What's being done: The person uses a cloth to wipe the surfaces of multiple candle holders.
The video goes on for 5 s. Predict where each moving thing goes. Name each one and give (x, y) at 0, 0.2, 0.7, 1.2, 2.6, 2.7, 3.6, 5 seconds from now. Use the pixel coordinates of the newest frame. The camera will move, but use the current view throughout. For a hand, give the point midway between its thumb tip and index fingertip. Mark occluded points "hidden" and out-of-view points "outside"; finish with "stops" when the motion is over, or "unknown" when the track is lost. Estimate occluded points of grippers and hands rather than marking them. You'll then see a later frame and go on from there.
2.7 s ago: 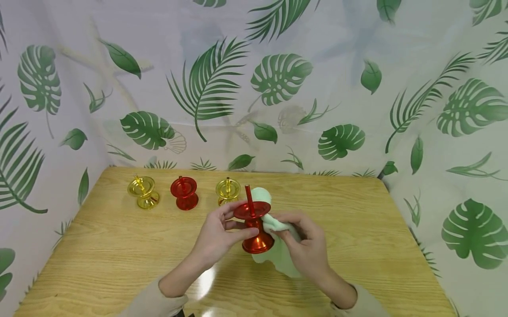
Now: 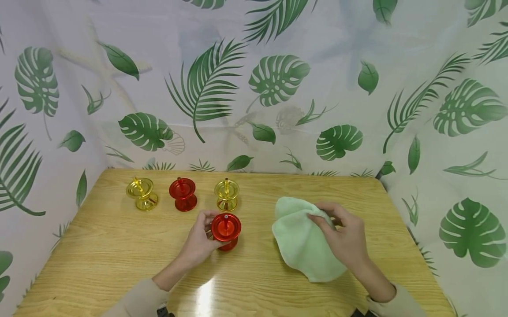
gold candle holder: (227, 195) (227, 195) (227, 195) (227, 195) (228, 194) (228, 194) (226, 189) (258, 224)
left hand: (236, 220) (237, 221) (238, 223) (223, 212) (237, 189) (237, 189) (236, 183) (267, 213)
right hand: (314, 208) (315, 209) (316, 210) (316, 209) (317, 208) (316, 208) (314, 205) (298, 206)

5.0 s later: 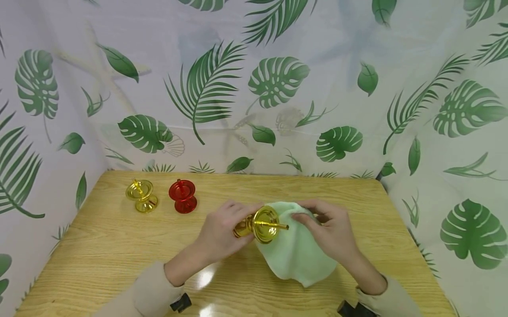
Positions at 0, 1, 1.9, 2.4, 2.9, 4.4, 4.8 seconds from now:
gold candle holder: (258, 225) (260, 238) (259, 235) stops
light green cloth: (297, 247) (281, 244) (281, 259) (284, 259) (281, 256) (284, 251) (285, 256)
left hand: (267, 215) (271, 225) (271, 223) (266, 222) (269, 222) (265, 225) (265, 226)
right hand: (298, 208) (277, 234) (276, 233) (290, 233) (279, 222) (288, 226) (288, 226)

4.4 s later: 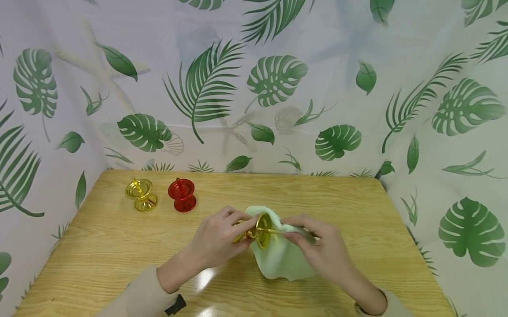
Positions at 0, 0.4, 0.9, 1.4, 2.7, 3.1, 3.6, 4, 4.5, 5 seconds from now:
light green cloth: (283, 249) (284, 254) (280, 258) (288, 246) (280, 257) (278, 266) (278, 255) (283, 253) (278, 252) (278, 271)
right hand: (287, 225) (287, 224) (275, 228) (298, 208) (272, 225) (270, 222) (275, 227) (290, 216) (281, 223) (271, 224)

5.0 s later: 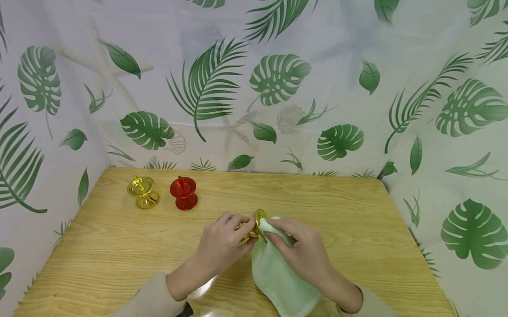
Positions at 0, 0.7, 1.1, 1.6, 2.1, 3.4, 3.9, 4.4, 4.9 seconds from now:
gold candle holder: (254, 229) (253, 229) (253, 230) (253, 229) (253, 228) (254, 228) (250, 221) (252, 219) (251, 216)
light green cloth: (279, 270) (280, 259) (285, 252) (277, 252) (275, 270) (279, 251) (283, 245) (281, 247) (278, 249)
left hand: (265, 223) (264, 225) (263, 225) (264, 225) (263, 223) (263, 225) (260, 216) (263, 211) (262, 208)
right hand: (273, 223) (277, 225) (291, 216) (279, 224) (270, 222) (283, 219) (292, 217) (286, 218) (285, 215)

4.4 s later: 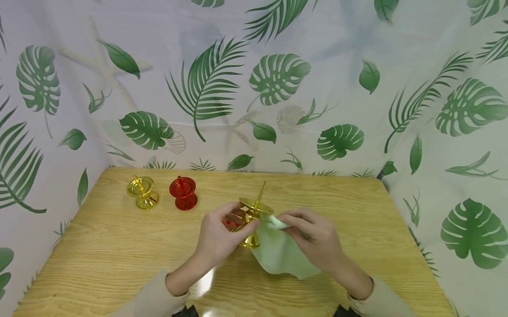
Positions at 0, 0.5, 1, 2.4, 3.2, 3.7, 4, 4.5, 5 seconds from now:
gold candle holder: (252, 219) (251, 216) (250, 215) (252, 216) (253, 217) (251, 216) (253, 213) (255, 212) (264, 233)
light green cloth: (281, 247) (278, 249) (275, 253) (276, 248) (273, 252) (273, 249) (273, 249) (282, 250) (298, 237)
left hand: (263, 211) (262, 208) (261, 212) (265, 213) (264, 212) (263, 211) (263, 207) (263, 210) (271, 227)
right hand: (286, 218) (284, 215) (273, 212) (285, 214) (272, 207) (277, 212) (283, 214) (294, 214) (301, 203)

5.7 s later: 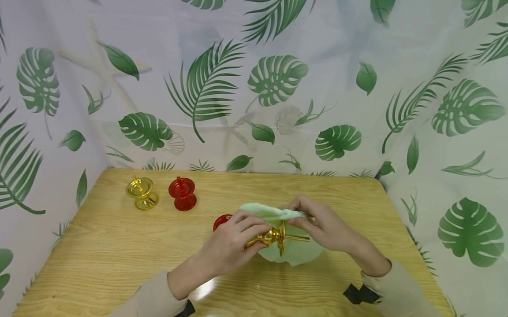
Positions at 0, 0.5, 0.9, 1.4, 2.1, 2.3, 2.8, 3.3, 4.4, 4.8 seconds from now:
gold candle holder: (272, 235) (271, 235) (260, 231) (257, 229) (260, 233) (262, 233) (262, 232) (255, 230) (256, 222) (254, 209)
light green cloth: (289, 232) (288, 233) (270, 212) (271, 211) (282, 232) (290, 241) (275, 224) (266, 212) (285, 229) (283, 226)
left hand: (276, 231) (275, 230) (268, 225) (266, 225) (265, 227) (267, 228) (266, 227) (264, 225) (260, 219) (261, 208)
right hand: (295, 214) (287, 218) (280, 231) (280, 233) (273, 220) (272, 216) (274, 221) (273, 236) (292, 194) (296, 191)

